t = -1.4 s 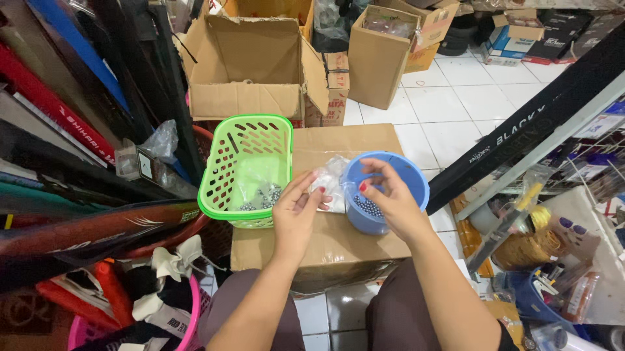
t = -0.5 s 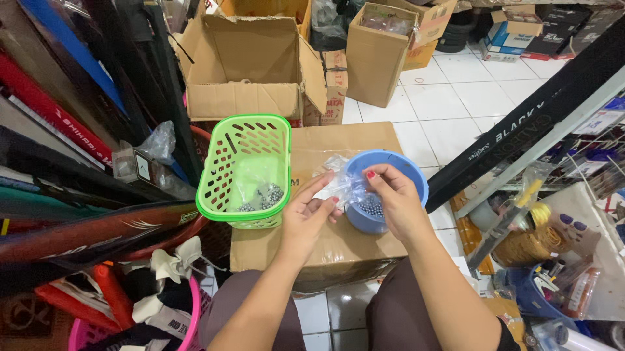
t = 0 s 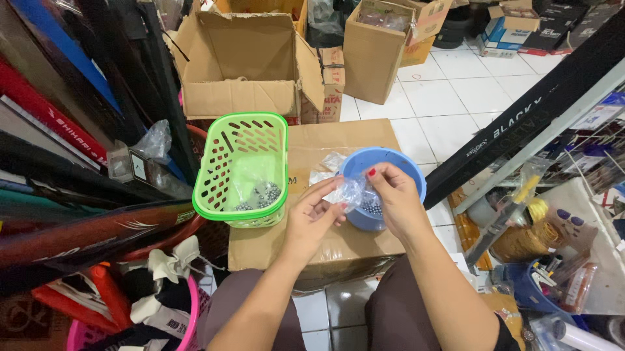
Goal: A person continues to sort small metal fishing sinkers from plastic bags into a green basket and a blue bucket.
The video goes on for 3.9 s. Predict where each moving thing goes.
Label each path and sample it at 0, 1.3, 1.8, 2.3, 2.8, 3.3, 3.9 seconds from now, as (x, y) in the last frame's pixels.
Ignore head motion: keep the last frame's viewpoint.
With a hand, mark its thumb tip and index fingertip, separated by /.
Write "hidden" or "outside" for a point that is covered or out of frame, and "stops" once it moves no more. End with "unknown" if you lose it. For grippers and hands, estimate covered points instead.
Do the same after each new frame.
small clear plastic bag: (350, 191) (324, 185) (327, 197) (313, 195) (318, 196) (317, 219) (318, 204)
handful of small metal sinkers: hidden hidden hidden hidden hidden (364, 171) (383, 178)
left hand: (344, 205)/(340, 180) (304, 189)/(311, 180) (303, 192)/(312, 185) (286, 191)/(294, 186) (293, 190)/(303, 186) (301, 205)/(308, 202) (307, 198)/(313, 192)
right hand: (366, 168)/(365, 176) (362, 216)/(365, 210) (351, 211)/(351, 195) (355, 219)/(362, 216) (353, 201)/(356, 211) (347, 162)/(356, 171) (384, 165)/(382, 163)

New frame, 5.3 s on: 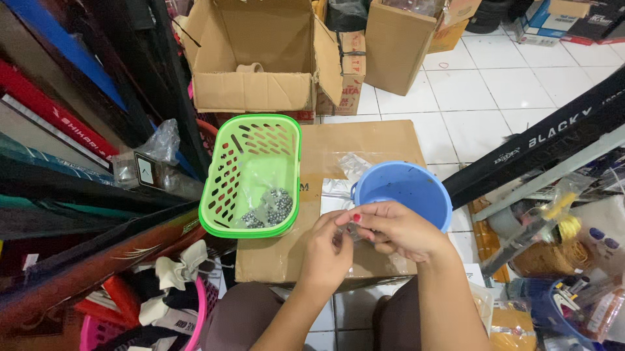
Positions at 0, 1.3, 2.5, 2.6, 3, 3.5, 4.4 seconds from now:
small clear plastic bag: (350, 234) (348, 232) (335, 219) (334, 221) (324, 235) (332, 226) (349, 231)
handful of small metal sinkers: (371, 231) (393, 204) (412, 195) (406, 198) (414, 194) (411, 195) (383, 220)
left hand: (343, 233)/(353, 217) (340, 232)/(351, 216) (325, 226)/(334, 201) (321, 227)/(325, 198) (302, 232)/(312, 200) (316, 232)/(327, 207) (343, 236)/(353, 216)
right hand: (353, 217)/(338, 224) (382, 190)/(379, 187) (404, 174)/(399, 185) (399, 177)/(390, 186) (414, 173)/(409, 171) (408, 176)/(396, 166) (367, 202)/(352, 208)

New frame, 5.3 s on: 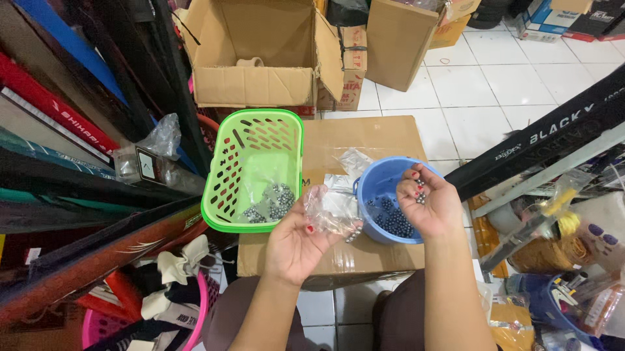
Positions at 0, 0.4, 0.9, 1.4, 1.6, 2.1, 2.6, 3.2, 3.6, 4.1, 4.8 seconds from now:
small clear plastic bag: (332, 213) (333, 213) (351, 233) stops
handful of small metal sinkers: (420, 191) (412, 192) (384, 224) (381, 226) (379, 230) (411, 190) (382, 223) (381, 216) (374, 228) (377, 228) (382, 227)
left hand: (311, 219)/(318, 188) (323, 224)/(332, 196) (343, 239)/(353, 218) (349, 235)/(357, 215) (349, 235)/(359, 215) (345, 231)/(357, 211) (344, 234)/(354, 211) stops
right hand: (420, 169)/(418, 165) (404, 172)/(395, 171) (366, 215)/(353, 217) (360, 210)/(350, 218) (357, 214)/(347, 226) (416, 176)/(417, 173) (361, 210)/(347, 214) (370, 209)/(352, 214) (354, 210)/(338, 224) (357, 218)/(395, 215) (363, 215)/(357, 220)

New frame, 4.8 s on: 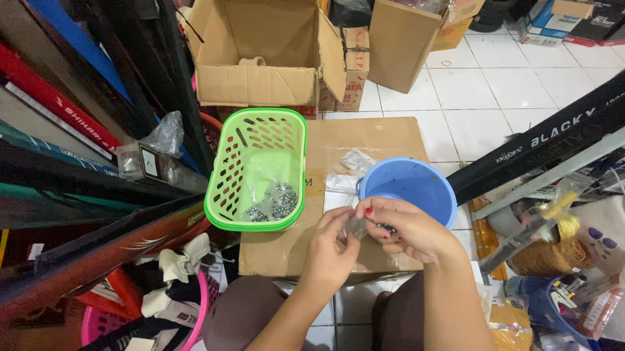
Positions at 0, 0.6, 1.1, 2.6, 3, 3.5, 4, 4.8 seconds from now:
handful of small metal sinkers: (386, 227) (381, 230) (394, 224) (373, 222) (391, 221) (406, 199) (383, 227) (411, 197)
right hand: (367, 216)/(360, 220) (363, 212)/(352, 224) (369, 203)/(358, 212) (361, 224)/(341, 226) (370, 205)/(364, 211) (394, 182)/(388, 177) (364, 212)/(344, 216) (410, 175)/(414, 171)

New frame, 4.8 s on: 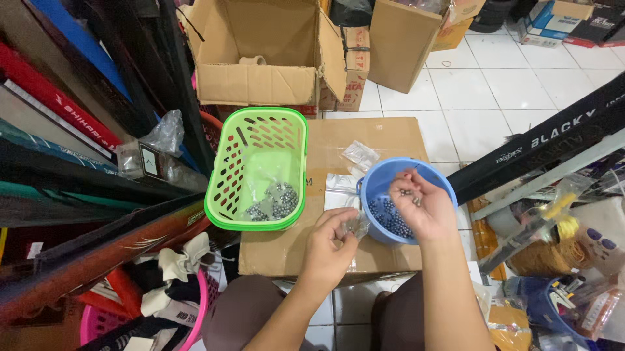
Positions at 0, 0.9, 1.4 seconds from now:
handful of small metal sinkers: (412, 197) (384, 222) (390, 224)
right hand: (410, 175)/(414, 171) (367, 206)/(353, 213) (368, 212)/(345, 210)

